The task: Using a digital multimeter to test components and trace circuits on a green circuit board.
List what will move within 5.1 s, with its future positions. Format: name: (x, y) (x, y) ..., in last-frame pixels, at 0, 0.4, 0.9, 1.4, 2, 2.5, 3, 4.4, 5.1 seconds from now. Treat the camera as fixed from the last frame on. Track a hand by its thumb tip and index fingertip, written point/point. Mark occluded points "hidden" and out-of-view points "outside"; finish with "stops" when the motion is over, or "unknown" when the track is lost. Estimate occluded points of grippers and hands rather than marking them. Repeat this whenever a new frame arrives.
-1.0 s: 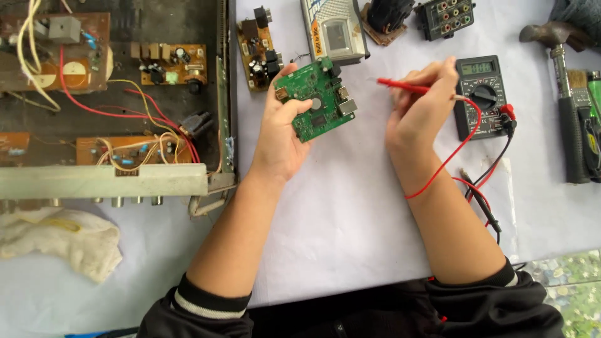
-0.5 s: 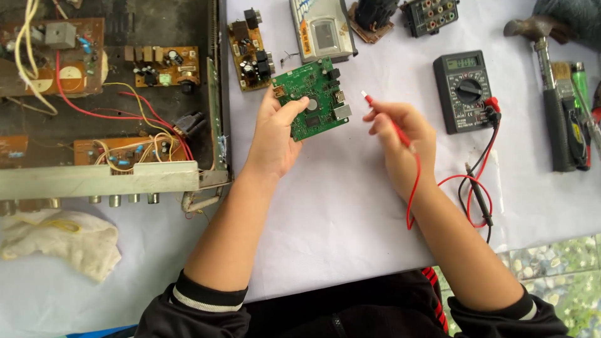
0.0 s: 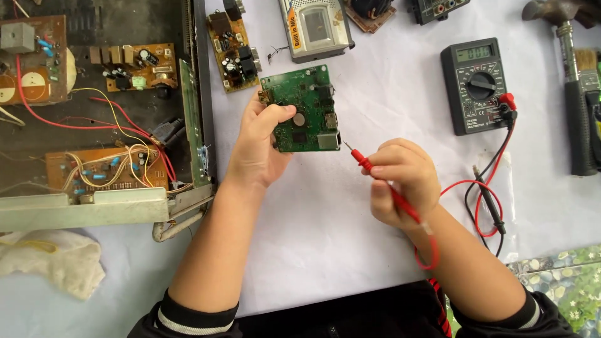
green circuit board: (300, 110) (316, 140) (314, 144) (319, 147) (320, 137) (310, 123) (313, 129) stops
red multimeter probe: (387, 189) (376, 212) (370, 222) (380, 221) (376, 194) (402, 173) (375, 168) (383, 161) (377, 158)
left hand: (295, 110)/(291, 89) (321, 127)/(322, 113) (320, 118)/(318, 111) (326, 121)/(322, 113) (321, 109)/(313, 108) (306, 99)/(298, 103) (315, 108)/(301, 117) (311, 103)/(293, 116) (309, 102)/(291, 116)
right hand: (381, 180)/(376, 173) (362, 223)/(360, 205) (361, 234)/(360, 217) (377, 240)/(372, 212) (369, 194)/(365, 177) (390, 171)/(383, 161) (363, 157)/(363, 155) (368, 145)/(372, 168) (366, 145)/(369, 164)

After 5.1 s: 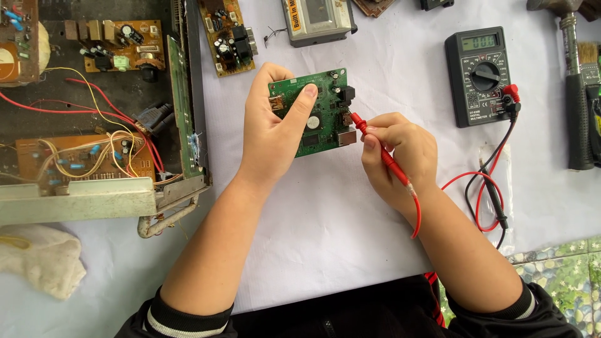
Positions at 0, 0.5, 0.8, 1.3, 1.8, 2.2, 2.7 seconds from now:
red multimeter probe: (379, 148) (379, 144) (378, 141) (376, 139) (384, 133) (381, 132) (372, 138)
left hand: (312, 85)/(292, 100) (317, 93)/(308, 103) (316, 94)/(309, 101) (314, 90)/(306, 98) (310, 90)/(301, 99) (311, 92)/(301, 100) (312, 87)/(296, 95)
right hand: (368, 134)/(371, 154) (369, 129)/(369, 134) (367, 127)/(369, 133) (364, 124)/(366, 129) (375, 117)/(373, 125) (372, 118)/(372, 127) (363, 127)/(367, 134)

